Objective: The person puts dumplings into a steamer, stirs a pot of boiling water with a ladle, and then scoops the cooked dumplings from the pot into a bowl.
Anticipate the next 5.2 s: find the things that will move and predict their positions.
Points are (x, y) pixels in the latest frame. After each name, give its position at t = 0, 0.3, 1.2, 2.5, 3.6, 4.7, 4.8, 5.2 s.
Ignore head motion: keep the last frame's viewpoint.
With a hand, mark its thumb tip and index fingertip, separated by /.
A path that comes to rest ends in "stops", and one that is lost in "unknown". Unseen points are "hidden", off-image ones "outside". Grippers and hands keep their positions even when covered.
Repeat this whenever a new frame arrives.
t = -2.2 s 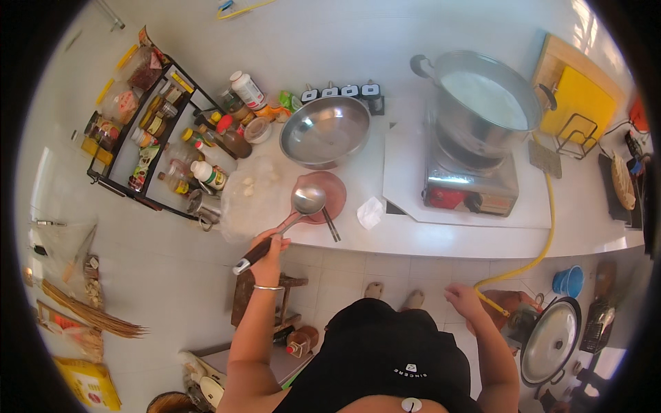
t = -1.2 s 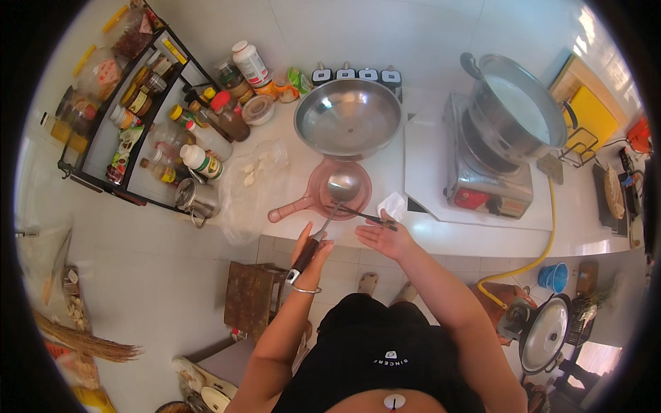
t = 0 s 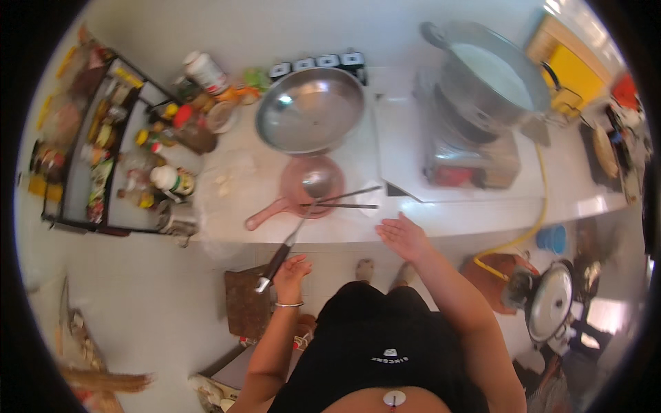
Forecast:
black wok with steel lid: (550, 301) (550, 301) (550, 301) (520, 377) (515, 375) (509, 384) (507, 386) (501, 387)
left hand: (304, 265)/(291, 251) (331, 273)/(329, 264) (525, 265)/(525, 257) (524, 351)/(521, 352) (524, 352)/(519, 353) (523, 360)/(517, 360) (521, 361)/(516, 361) (516, 360)/(511, 360)
right hand: (400, 212)/(382, 222) (411, 235)/(398, 244) (559, 325)/(561, 329) (524, 410)/(523, 409) (515, 409)/(516, 408) outside outside outside

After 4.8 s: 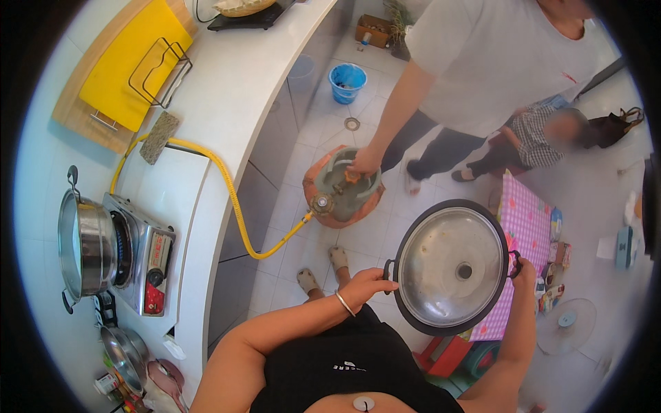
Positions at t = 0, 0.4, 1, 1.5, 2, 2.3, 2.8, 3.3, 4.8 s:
black wok with steel lid: (452, 267) (447, 277) (434, 278) (430, 276) (427, 272) (423, 267) (403, 254) (358, 244) (313, 217)
left hand: (397, 283)/(395, 285) (390, 289)/(388, 290) (372, 292)/(369, 293) (364, 292)/(364, 290) (361, 287)/(360, 288) (356, 283)/(354, 285) (329, 281)/(333, 279) (278, 285)/(283, 278) (244, 277)/(248, 272)
right hand: (519, 257)/(517, 256) (516, 268)/(514, 267) (507, 268)/(505, 267) (505, 262)/(503, 262) (504, 256)/(502, 256) (501, 250)/(499, 249) (484, 229)/(483, 230) (437, 204)/(434, 202) (372, 160)/(366, 158)

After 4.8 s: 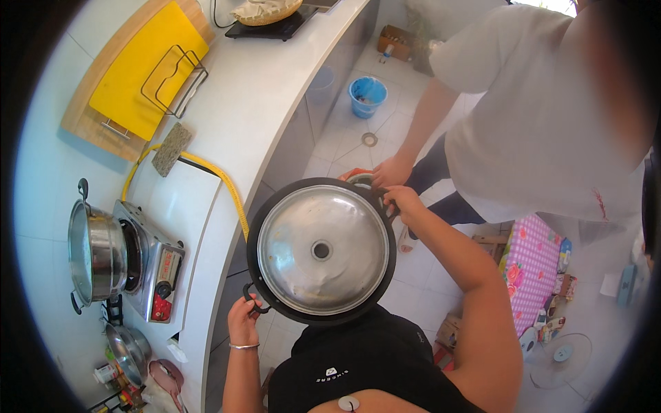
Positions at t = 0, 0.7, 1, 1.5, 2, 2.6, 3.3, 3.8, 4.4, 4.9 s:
black wok with steel lid: (321, 251) (370, 195) (369, 194) (374, 199) (371, 198) (384, 187) (373, 199) stops
left hand: (249, 301)/(253, 295) (301, 212)/(300, 214) (305, 207)/(303, 210) (307, 218)/(308, 220) (304, 220)/(306, 222) (287, 246)/(287, 244) (175, 276)/(187, 284) (175, 281)/(176, 290) (267, 310)/(258, 315) (413, 294)/(399, 302)
right hand: (386, 194)/(380, 191) (439, 162)/(437, 157) (437, 163)/(435, 160) (438, 166)/(435, 165) (432, 167)/(431, 162) (431, 178)/(434, 165) (284, 288)/(277, 285) (249, 314)/(243, 310) (338, 337)/(350, 329) (487, 272)/(497, 273)

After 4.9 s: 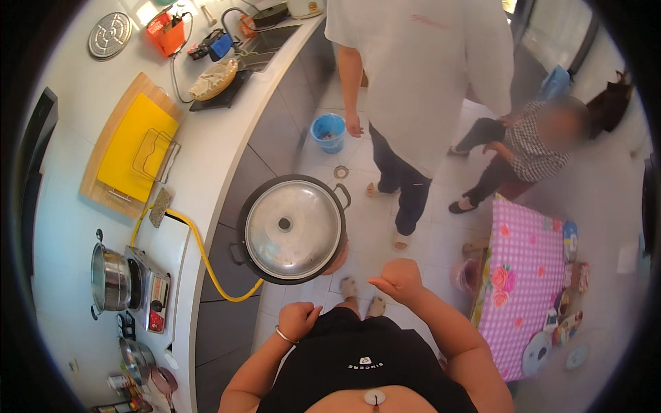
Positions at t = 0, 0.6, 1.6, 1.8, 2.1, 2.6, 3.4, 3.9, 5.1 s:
grey cabinet door: (275, 139) (275, 139) (275, 139) (275, 139) (275, 137) (282, 140) (300, 112) (303, 113) (305, 109)
left hand: (321, 308)/(309, 316) (365, 194)/(353, 205) (233, 212)/(221, 215) (277, 186)/(268, 183) (285, 178)/(279, 182) (277, 124)/(271, 125) (260, 142)/(264, 144) (243, 125)/(247, 124) (288, 140)/(288, 144)
right hand: (367, 283)/(391, 284) (435, 181)/(452, 185) (318, 119)/(323, 124) (295, 117)/(296, 130) (267, 122)/(259, 135) (282, 121)/(281, 134) (325, 97)/(319, 94) (325, 96)/(319, 91) (319, 102)/(317, 100)

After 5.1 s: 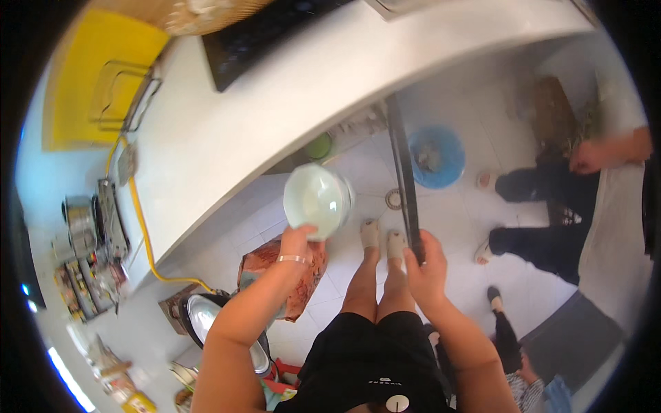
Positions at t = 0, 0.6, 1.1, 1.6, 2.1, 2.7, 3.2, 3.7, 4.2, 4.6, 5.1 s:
pale blue-green bowl: (313, 200) (234, 367) (231, 396) (218, 398) (176, 368) (127, 299) (133, 281) (101, 281) (93, 276) (98, 277) (157, 201)
pale blue-green bowl: (328, 200) (237, 357) (226, 395) (218, 403) (174, 374) (137, 312) (125, 294) (100, 300) (92, 291) (97, 290) (93, 295)
grey cabinet door: (404, 176) (274, 188) (270, 236) (270, 236) (270, 236) hidden hidden hidden hidden hidden hidden
left hand: (311, 224)/(312, 215) (234, 384)/(227, 365) (233, 412)/(230, 403) (220, 409)/(216, 400) (169, 380)/(169, 369) (134, 318)/(137, 308) (122, 300)/(126, 292) (99, 305)/(100, 301) (97, 294)/(87, 291) (93, 298)/(97, 291) (91, 307)/(94, 299)
right hand: (407, 251)/(415, 233) (310, 142)/(279, 139) (209, 315)/(208, 304) (216, 406)/(206, 390) (169, 366)/(169, 359) (130, 309)/(130, 304) (134, 289)/(135, 277) (94, 280)/(92, 274) (88, 278)/(82, 271) (95, 282)/(95, 275) (165, 216)/(171, 212)

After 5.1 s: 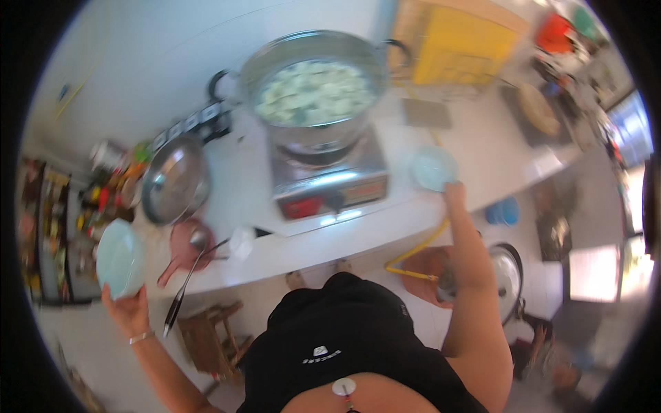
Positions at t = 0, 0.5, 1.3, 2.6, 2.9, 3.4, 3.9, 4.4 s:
steel ladle with dark handle: (188, 278) (188, 278) (192, 275) (183, 255) (284, 177) (423, 116) (415, 122) (435, 122)
pale blue-green bowl: (121, 259) (105, 283) (137, 300) (176, 285) (192, 257) (271, 207) (316, 204) (291, 225)
left hand: (104, 285)/(115, 271) (96, 306)/(105, 293) (127, 318)/(132, 300) (162, 303)/(169, 286) (170, 279)/(181, 254) (230, 227)/(251, 208) (271, 207)/(294, 198) (249, 222)/(277, 211)
right hand: (446, 184)/(448, 185) (446, 165)/(456, 158) (194, 298)/(188, 296) (215, 292)/(208, 293) (321, 247)/(324, 232) (449, 164)/(450, 152) (431, 151)/(431, 142) (474, 140)/(468, 130)

